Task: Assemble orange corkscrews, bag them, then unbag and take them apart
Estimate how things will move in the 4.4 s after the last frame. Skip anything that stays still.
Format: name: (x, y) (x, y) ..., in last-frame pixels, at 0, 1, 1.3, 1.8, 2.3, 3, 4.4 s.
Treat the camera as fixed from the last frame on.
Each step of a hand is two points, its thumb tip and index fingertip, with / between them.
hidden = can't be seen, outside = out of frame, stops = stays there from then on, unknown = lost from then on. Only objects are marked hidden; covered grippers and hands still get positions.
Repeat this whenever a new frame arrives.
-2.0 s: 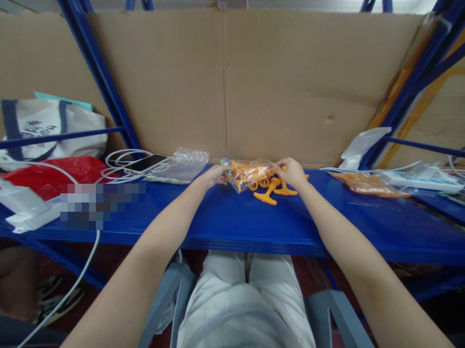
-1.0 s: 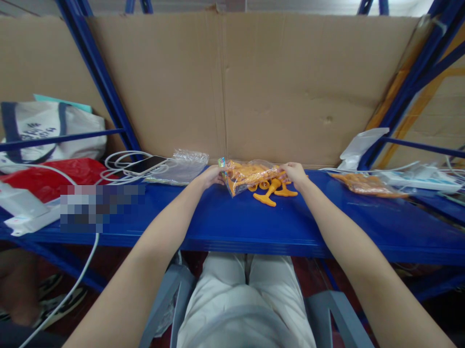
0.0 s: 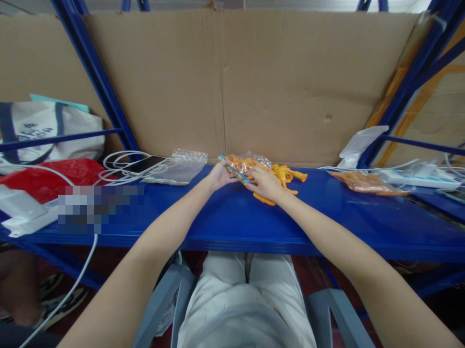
clear plastic bag with colorful header: (246, 168) (253, 166) (252, 163) (254, 158) (253, 161) (253, 161) (250, 155)
bunch of orange corkscrew handles: (243, 167) (251, 170) (251, 167) (255, 161) (252, 166) (253, 166) (253, 170)
left hand: (232, 163)/(239, 161) (237, 167)/(237, 171) (239, 159)/(236, 165) (249, 160)/(245, 152) (243, 160)/(243, 164) (247, 162)/(249, 160) (241, 152)/(243, 158)
right hand: (245, 183)/(243, 176) (270, 157)/(268, 162) (267, 152)/(269, 156) (274, 146)/(276, 152) (261, 157)/(265, 153) (262, 157)/(260, 157) (261, 157)/(265, 160)

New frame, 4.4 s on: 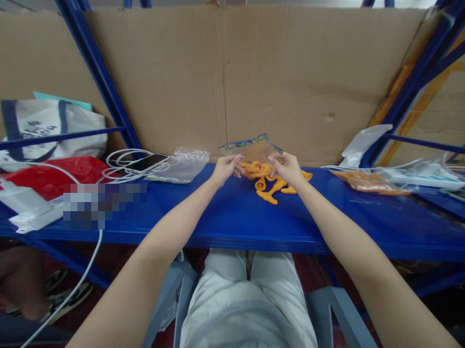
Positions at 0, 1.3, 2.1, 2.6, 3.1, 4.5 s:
clear plastic bag with colorful header: (253, 154) (254, 158) (254, 169) (252, 172) (251, 169) (257, 170)
left hand: (243, 151)/(245, 157) (236, 155)/(233, 139) (236, 157)/(243, 159) (236, 156)/(240, 157) (229, 150)/(238, 154) (238, 153)/(241, 159)
right hand: (264, 156)/(268, 159) (287, 149)/(277, 156) (272, 157)/(278, 156) (270, 164)/(274, 156) (271, 156)/(276, 157) (281, 151)/(286, 156)

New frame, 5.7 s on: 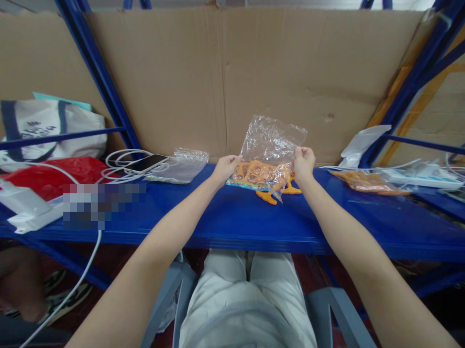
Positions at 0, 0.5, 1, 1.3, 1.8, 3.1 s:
clear plastic bag with colorful header: (268, 155) (269, 162) (274, 154) (268, 152) (271, 148) (281, 161)
left hand: (244, 154)/(244, 163) (243, 147)/(246, 163) (249, 151)/(257, 167) (252, 160)/(253, 166) (243, 151)/(249, 161) (255, 186)/(261, 161)
right hand: (295, 143)/(297, 150) (292, 145)/(294, 151) (297, 151)/(293, 149) (287, 149)/(284, 148) (299, 145)/(293, 145) (313, 145)/(302, 143)

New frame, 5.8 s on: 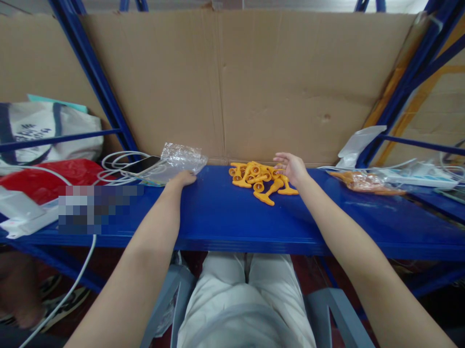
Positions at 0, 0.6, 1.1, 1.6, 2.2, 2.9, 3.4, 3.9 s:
left hand: (197, 178)/(194, 174) (194, 176)/(194, 170) (204, 172)/(205, 167) (212, 170)/(217, 166) (226, 173)/(232, 169) (235, 177)/(239, 175) (234, 176)/(239, 173) (234, 175)/(238, 171)
right hand: (280, 154)/(277, 153) (258, 178)/(258, 182) (266, 178)/(269, 180) (273, 178)/(270, 182) (277, 179)/(270, 180) (318, 166)/(318, 160) (339, 174)/(331, 167) (338, 172)/(333, 168)

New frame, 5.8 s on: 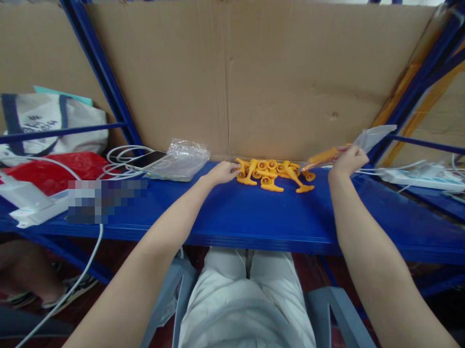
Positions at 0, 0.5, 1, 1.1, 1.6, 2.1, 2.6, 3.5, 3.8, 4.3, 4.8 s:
clear plastic bag of orange parts: (327, 157) (276, 160) (258, 155) (256, 155) (256, 160) (258, 160) (266, 155) (267, 156) (267, 154) (264, 158) (260, 158)
left hand: (238, 172)/(242, 168) (245, 170)/(250, 144) (238, 166)/(239, 151) (237, 164)/(235, 150) (238, 168)/(241, 158) (242, 167)/(250, 157) (248, 166)/(257, 155) (251, 159)/(250, 170) (252, 148)/(253, 155) (251, 160)/(250, 149) (248, 161)/(251, 162)
right hand: (350, 150)/(339, 149) (302, 143)/(308, 152) (278, 151)/(275, 145) (269, 159)/(269, 142) (261, 161)/(264, 151) (272, 158)/(271, 158) (274, 149)/(282, 149) (280, 144)/(288, 150) (282, 141)/(287, 148) (271, 152)/(278, 153) (264, 157)/(270, 153)

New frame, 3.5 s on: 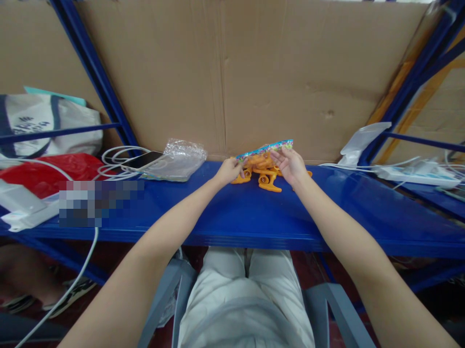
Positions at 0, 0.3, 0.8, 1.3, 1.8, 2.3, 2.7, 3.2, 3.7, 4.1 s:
clear plastic bag of orange parts: (263, 155) (263, 153) (260, 157) (257, 157) (253, 157) (255, 155) (256, 159) (262, 153) (261, 153) (259, 157)
left hand: (248, 159)/(247, 169) (249, 147)/(250, 154) (247, 159)/(246, 148) (245, 160)/(248, 161) (244, 157)/(244, 162) (242, 153)/(241, 157) (245, 165)/(247, 163) (249, 160)/(247, 155) (248, 161)/(247, 162) (246, 158)/(243, 159)
right hand: (277, 143)/(284, 149) (278, 140)/(284, 146) (268, 151)/(274, 152) (261, 156)/(266, 152) (265, 160)/(261, 161) (264, 155)/(269, 146) (268, 158)/(271, 155) (273, 149)/(279, 149) (268, 149)/(275, 150) (261, 157)/(264, 153)

